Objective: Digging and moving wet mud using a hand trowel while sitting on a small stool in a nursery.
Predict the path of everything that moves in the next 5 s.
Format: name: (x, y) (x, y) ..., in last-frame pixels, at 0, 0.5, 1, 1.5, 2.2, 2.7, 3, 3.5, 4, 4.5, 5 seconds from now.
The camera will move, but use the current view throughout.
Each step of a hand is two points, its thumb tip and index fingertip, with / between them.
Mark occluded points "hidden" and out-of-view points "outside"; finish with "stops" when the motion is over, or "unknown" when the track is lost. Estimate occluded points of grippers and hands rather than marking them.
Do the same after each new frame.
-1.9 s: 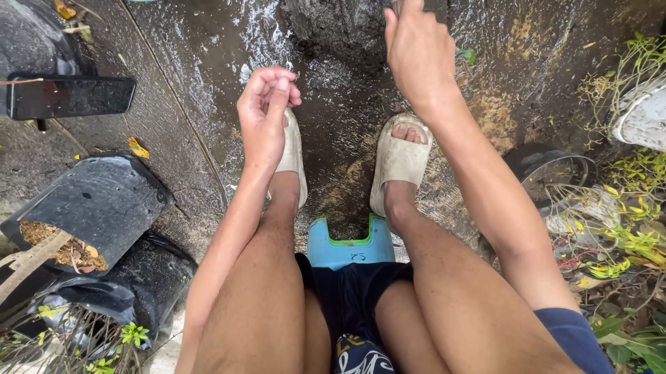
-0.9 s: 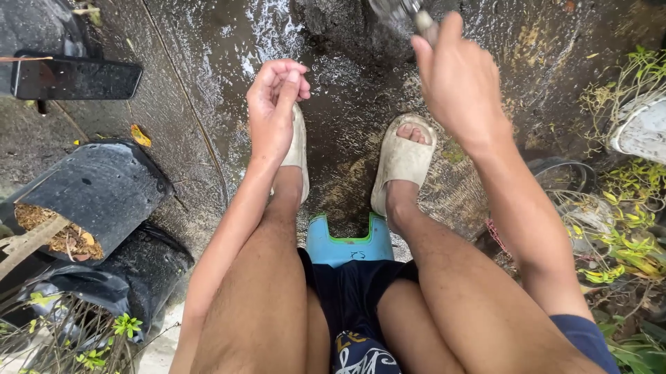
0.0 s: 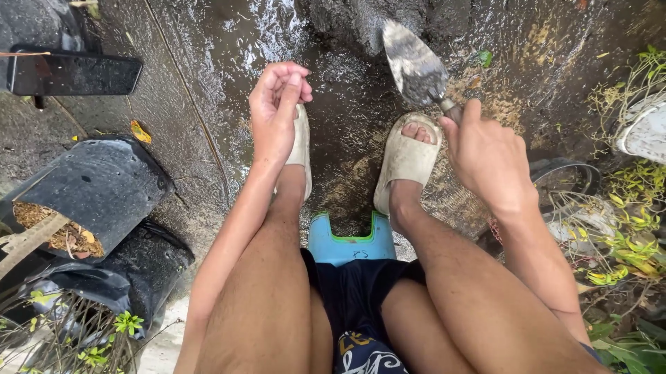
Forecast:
metal hand trowel with wooden handle: (427, 80) (388, 51) (404, 71) (429, 74) (490, 57) (438, 73) (430, 77) (451, 32) (482, 31) (395, 38) (470, 70)
right hand: (444, 117)/(459, 130) (404, 95)/(411, 99) (413, 131)/(430, 119) (441, 124)/(456, 113) (482, 94)/(488, 93) (436, 108)/(441, 112) (436, 113)/(437, 118) (441, 72)/(455, 62) (465, 61)/(481, 47) (407, 81)/(400, 94) (446, 131)/(463, 122)

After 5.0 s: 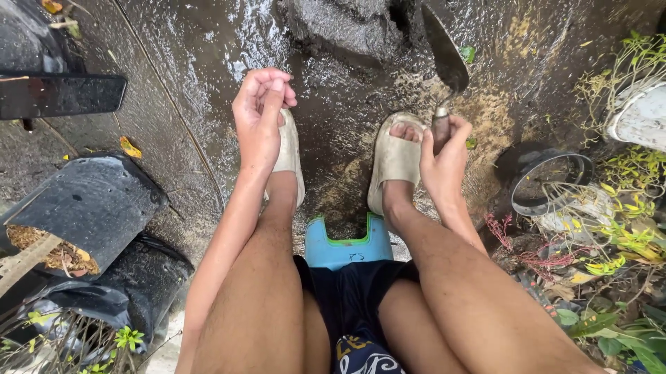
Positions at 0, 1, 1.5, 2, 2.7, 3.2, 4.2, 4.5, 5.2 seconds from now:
metal hand trowel with wooden handle: (450, 71) (412, 74) (414, 50) (456, 64) (400, 78) (408, 57) (406, 75) (417, 38) (377, 21)
right hand: (430, 132)/(446, 122) (409, 115)/(410, 114) (401, 89)/(413, 67) (422, 128)/(434, 112) (383, 133)/(388, 121) (409, 108)/(413, 106) (414, 125)/(410, 124) (405, 69)/(409, 49) (394, 41)/(378, 75)

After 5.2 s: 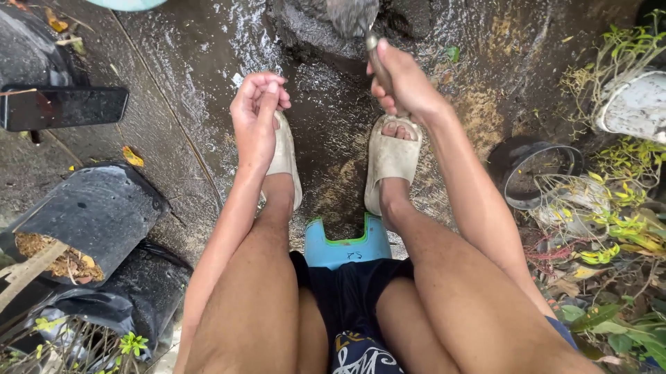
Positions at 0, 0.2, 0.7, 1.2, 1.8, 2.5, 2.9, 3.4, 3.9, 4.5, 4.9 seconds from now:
metal hand trowel with wooden handle: (363, 23) (378, 58) (424, 46) (416, 49) (445, 43) (352, 47) (466, 40) outside (440, 5) (401, 38) outside
right hand: (380, 41)/(368, 75) (402, 99)/(388, 112) (425, 59)/(410, 88) (424, 71)/(410, 93) (453, 37)/(429, 55) (365, 72)/(368, 98) (466, 81)/(454, 89) (436, 7)/(429, 25) (426, 50)/(426, 58) (403, 68)/(419, 66) (489, 17)/(507, 18)

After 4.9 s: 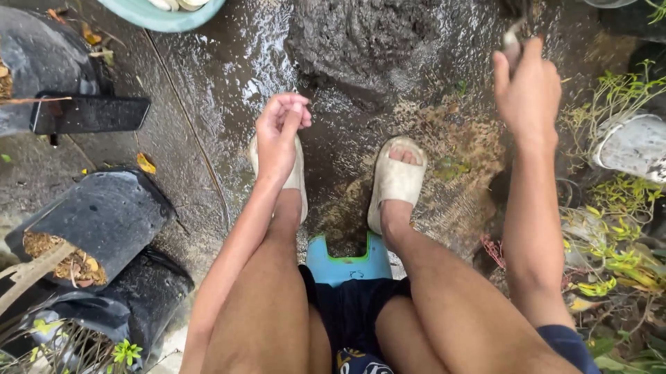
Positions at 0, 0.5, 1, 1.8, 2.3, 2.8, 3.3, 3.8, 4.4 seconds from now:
metal hand trowel with wooden handle: (514, 29) (477, 6) (480, 42) (484, 96) (431, 66) (389, 41) (435, 82) (389, 71) (396, 82)
right hand: (499, 56)/(515, 58) (466, 2)/(471, 10) outside/(493, 26) (470, 138)/(460, 137) (408, 109)/(411, 100) (407, 99)/(404, 67) (430, 154)/(440, 134) (389, 124)/(392, 112) (390, 133)/(399, 119)

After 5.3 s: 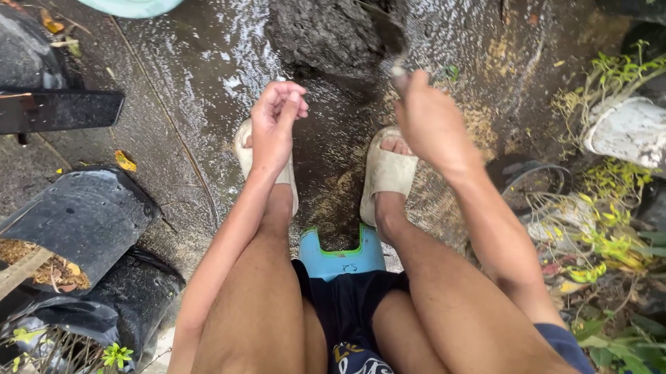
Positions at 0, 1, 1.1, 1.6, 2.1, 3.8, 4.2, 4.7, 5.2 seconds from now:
metal hand trowel with wooden handle: (393, 47) (393, 77) (378, 76) (482, 46) (450, 5) hidden (402, 15) (492, 42) (416, 112)
left hand: (294, 93)/(303, 91) (285, 92)/(295, 90) (283, 94)/(292, 91) (285, 97)/(292, 94) (285, 100)/(292, 97) (286, 100)/(294, 96) (287, 102)/(293, 99) (283, 104)/(291, 100) (277, 100)/(288, 97)
right hand: (391, 107)/(404, 100) (388, 148)/(397, 141) (381, 135)/(387, 126) (465, 118)/(480, 121) (427, 27)/outside outside (433, 48)/(432, 28) (504, 111)/(508, 92) (435, 157)/(437, 150)

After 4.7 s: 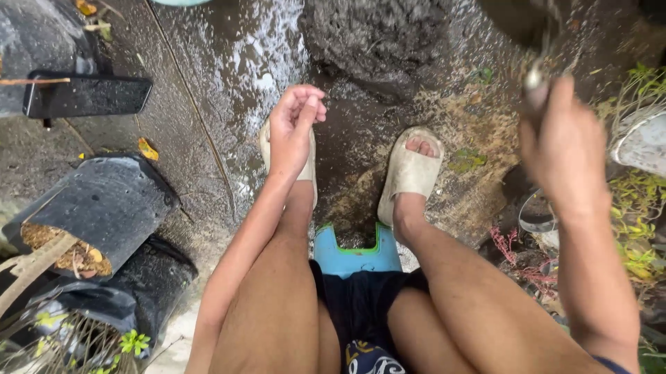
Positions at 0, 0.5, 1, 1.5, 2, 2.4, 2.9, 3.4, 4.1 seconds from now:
metal hand trowel with wooden handle: (535, 47) (441, 113) (406, 106) (456, 40) (436, 37) (438, 112) (380, 105) (390, 101) (464, 44)
left hand: (314, 100)/(323, 96) (308, 96)/(319, 93) (313, 93)/(323, 92) (314, 93)/(323, 91) (315, 93)/(323, 90) (305, 95)/(314, 92) (309, 95)/(320, 93) (288, 91)/(285, 79) (266, 88)/(270, 75)
right hand: (541, 117)/(547, 98) (457, 160)/(459, 152) (415, 150)/(415, 141) (446, 73)/(454, 52) (445, 90)/(436, 80) (453, 170)/(457, 159) (396, 129)/(390, 129) (392, 132)/(392, 130) (448, 98)/(449, 65)

